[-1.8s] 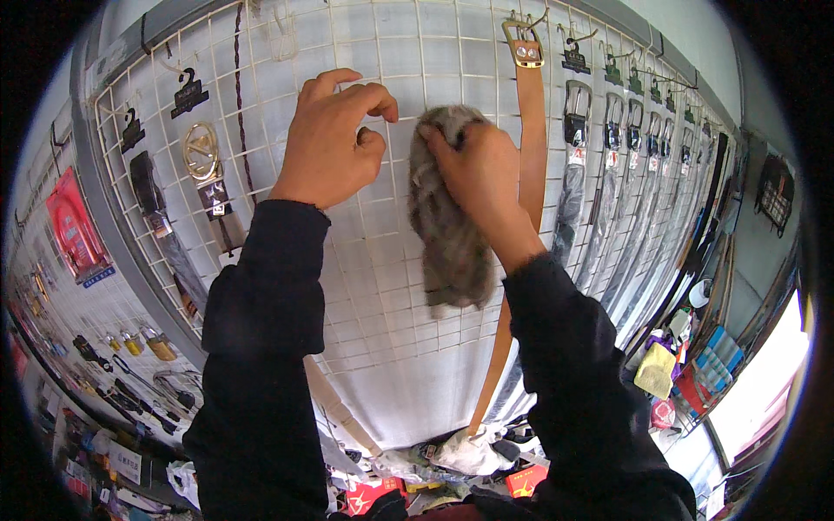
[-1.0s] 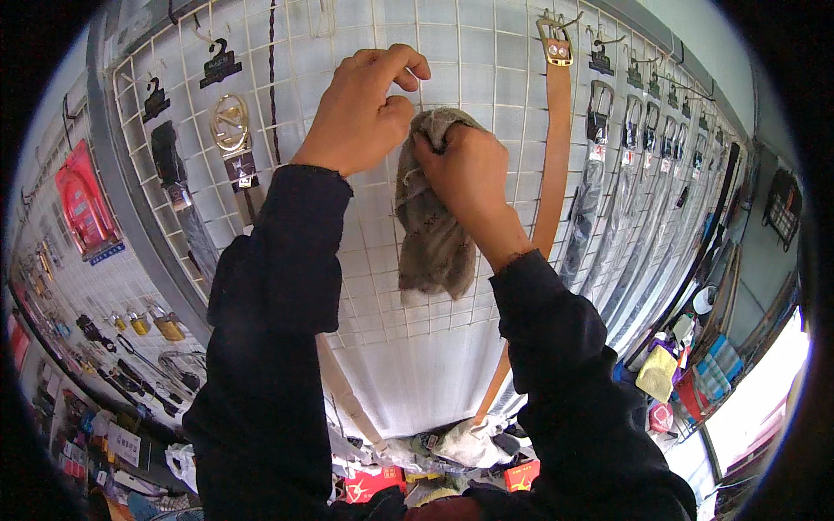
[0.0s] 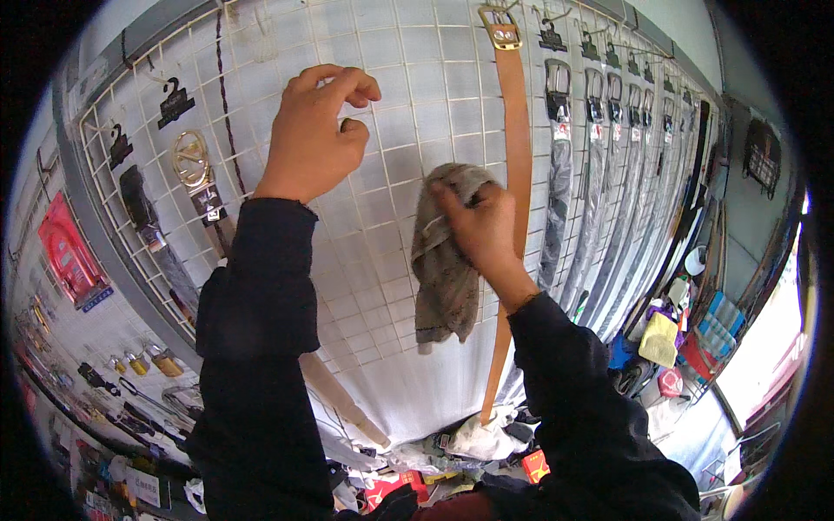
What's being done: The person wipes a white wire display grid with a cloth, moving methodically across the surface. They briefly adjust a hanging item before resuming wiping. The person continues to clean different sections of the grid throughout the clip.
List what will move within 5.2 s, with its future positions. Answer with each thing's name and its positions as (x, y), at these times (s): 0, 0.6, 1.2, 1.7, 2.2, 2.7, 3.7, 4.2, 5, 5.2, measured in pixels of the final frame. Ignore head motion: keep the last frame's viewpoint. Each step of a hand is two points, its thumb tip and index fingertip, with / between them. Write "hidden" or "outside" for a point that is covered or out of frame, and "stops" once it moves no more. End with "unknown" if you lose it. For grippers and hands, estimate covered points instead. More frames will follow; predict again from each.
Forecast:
grey-brown cleaning cloth: (444, 254) (453, 244) (467, 233) (432, 258) (462, 267) (473, 258) (437, 261) (440, 291) (443, 283) (402, 156)
left hand: (340, 123)/(369, 95) (340, 125)/(369, 99) (349, 122)/(372, 100) (347, 122)/(371, 101) (347, 121)/(372, 102) (367, 189)/(386, 156) (387, 257)/(396, 222) (385, 252)/(393, 224) (385, 257)/(395, 223) (388, 255)/(389, 227)
right hand: (431, 183)/(449, 195) (442, 177)/(463, 186) (454, 173)/(478, 186) (412, 197)/(441, 209) (459, 201)/(466, 202) (454, 201)/(474, 206) (420, 196)/(439, 201) (425, 242)/(438, 238) (430, 236)/(443, 238) (385, 94)/(415, 106)

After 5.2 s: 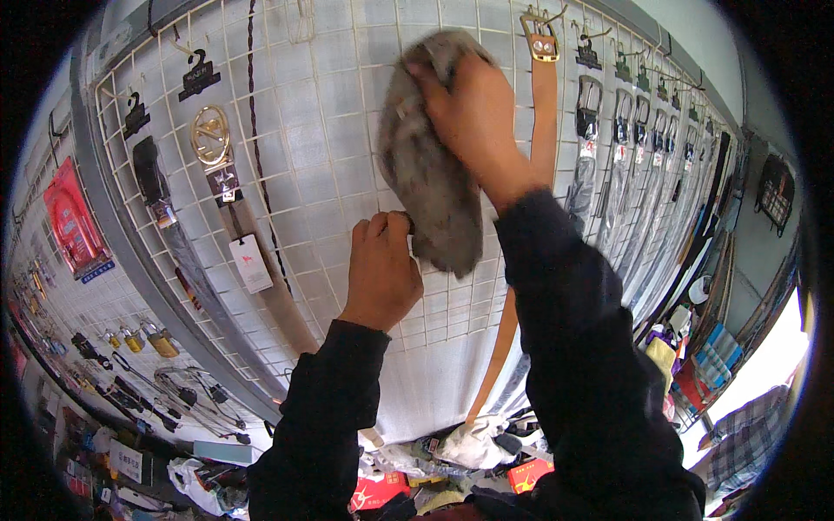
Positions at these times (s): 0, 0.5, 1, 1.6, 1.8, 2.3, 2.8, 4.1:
grey-brown cleaning cloth: (429, 156) (443, 291) (394, 142) (406, 53) (396, 154) (471, 55) (447, 173) (460, 426)
left hand: (402, 255)/(407, 227) (399, 253)/(410, 230) (403, 261)/(416, 229) (414, 264)/(417, 264) (413, 269)/(418, 262) (410, 272)/(414, 271) (406, 269)/(414, 270) (389, 263)/(405, 258)
right hand: (418, 91)/(447, 107) (437, 253)/(448, 252) (396, 86)/(425, 94) outside/(412, 3) (403, 120)/(424, 125) outside/(477, 1) (446, 134)/(465, 137) (451, 407)/(457, 400)

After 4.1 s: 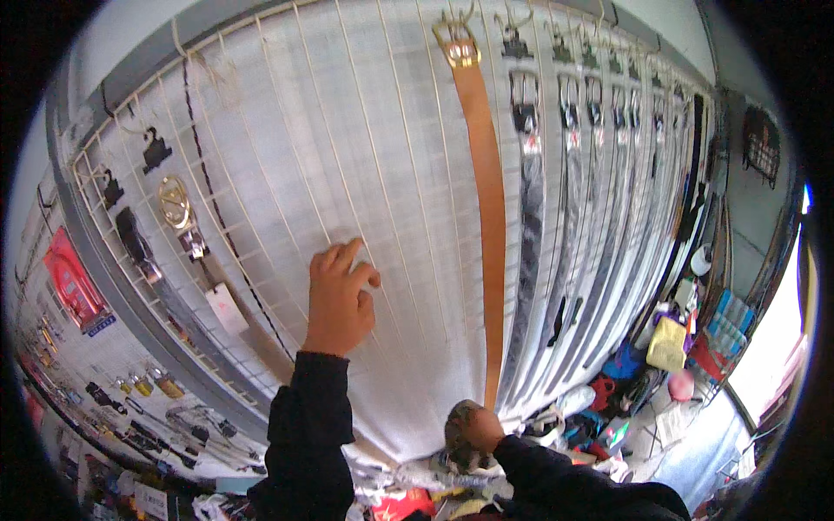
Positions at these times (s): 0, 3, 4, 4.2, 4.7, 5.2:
grey-brown cleaning cloth: (461, 438) hidden (519, 490) stops
left hand: (356, 292)/(369, 285) (342, 280)/(360, 272) (345, 281)/(363, 273) (345, 281)/(361, 274) (345, 283)/(364, 277) (350, 287)/(367, 277)
right hand: (449, 420)/(456, 413) (505, 498)/(518, 487) (515, 483)/(521, 485) stops

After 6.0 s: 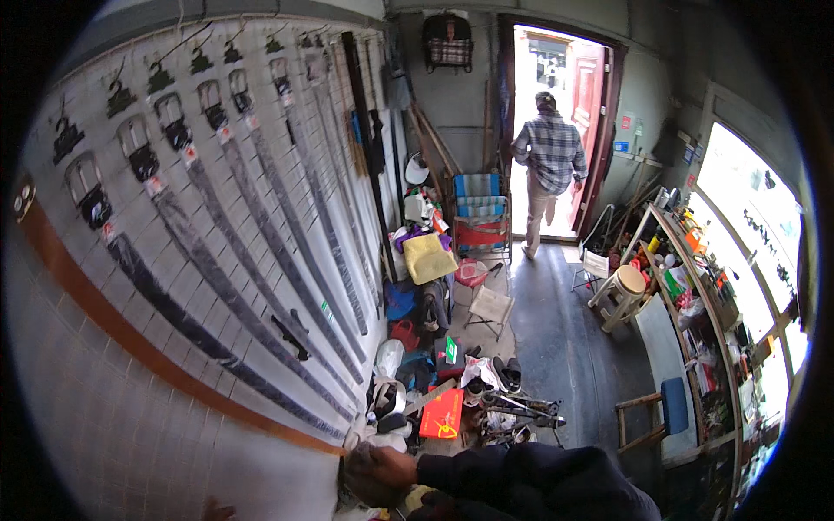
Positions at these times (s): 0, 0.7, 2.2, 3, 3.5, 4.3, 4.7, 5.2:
grey-brown cleaning cloth: (364, 477) (327, 496) outside outside (142, 478) (159, 479) (165, 484) (178, 482)
left hand: (232, 515)/(230, 506) outside/(317, 508) outside outside (128, 465)/(127, 448) (138, 484)/(136, 465) (143, 480)/(142, 460) (155, 483)/(154, 461)
right hand: (356, 471)/(357, 464) (302, 442)/(293, 464) (283, 517)/(275, 512) (223, 456)/(219, 448) (189, 449)/(169, 432) (209, 476)/(177, 441) (208, 468)/(179, 441) (214, 477)/(186, 446)

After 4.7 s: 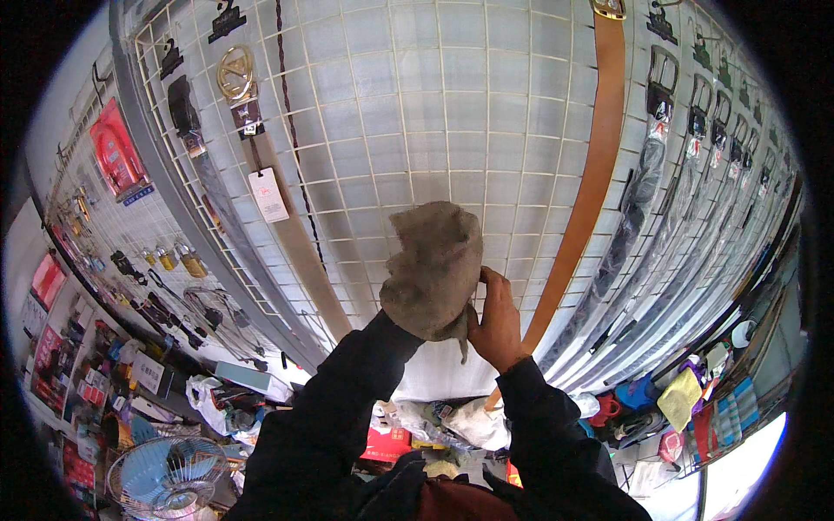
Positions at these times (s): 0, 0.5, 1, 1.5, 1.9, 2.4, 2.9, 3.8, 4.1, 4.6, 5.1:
grey-brown cleaning cloth: (433, 271) (444, 284) (448, 284) (449, 261) (435, 275) (445, 274) (409, 264) (450, 275) (455, 294) (496, 268) (498, 240)
left hand: (420, 245)/(443, 239) (426, 259)/(450, 252) (433, 255)/(458, 245) (461, 254)/(470, 235) (449, 229)/(458, 208) (450, 249)/(448, 223) (429, 274)/(428, 247) (475, 293)/(474, 257) (481, 306)/(481, 270) (483, 283)/(485, 243) (488, 245)/(485, 200)
right hand: (468, 306)/(484, 269) (460, 314)/(479, 276) (468, 313)/(482, 276) (470, 307)/(483, 273) (478, 301)/(490, 268) (460, 307)/(483, 264) (466, 308)/(482, 262) (470, 308)/(480, 274) (472, 296)/(479, 274) (457, 316)/(463, 284) (466, 312)/(468, 286)

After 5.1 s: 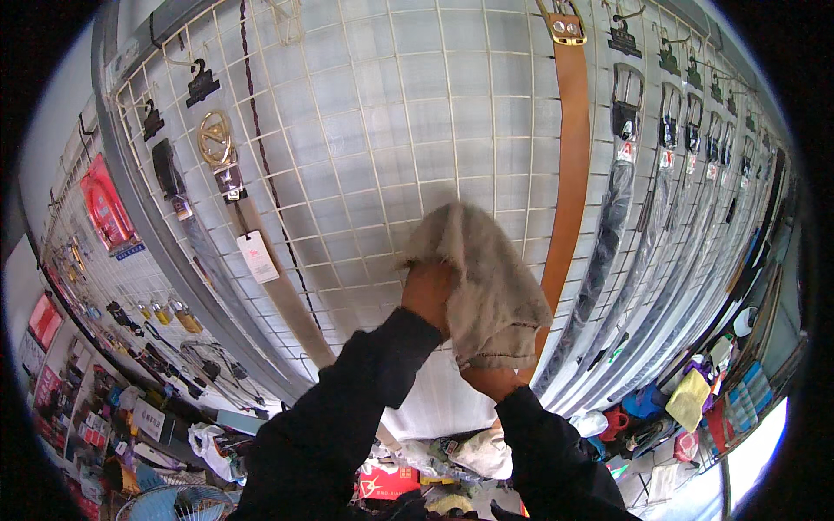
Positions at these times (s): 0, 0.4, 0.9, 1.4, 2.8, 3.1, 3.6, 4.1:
grey-brown cleaning cloth: (482, 280) (484, 272) (474, 297) (474, 294) (492, 196) (481, 258) (502, 142) (497, 149)
left hand: (473, 286)/(465, 242) (466, 284)/(459, 259) (462, 321)/(451, 285) (473, 323)/(464, 279) (485, 171)/(472, 140) (478, 264)/(476, 227) (483, 136)/(467, 76) (465, 154)/(461, 97)
right hand: (458, 352)/(458, 327) (457, 356)/(458, 329) (456, 358)/(460, 327) (454, 354)/(456, 332) (462, 352)/(467, 313) (463, 365)/(463, 330) (465, 359)/(467, 316) (464, 361)/(466, 319)

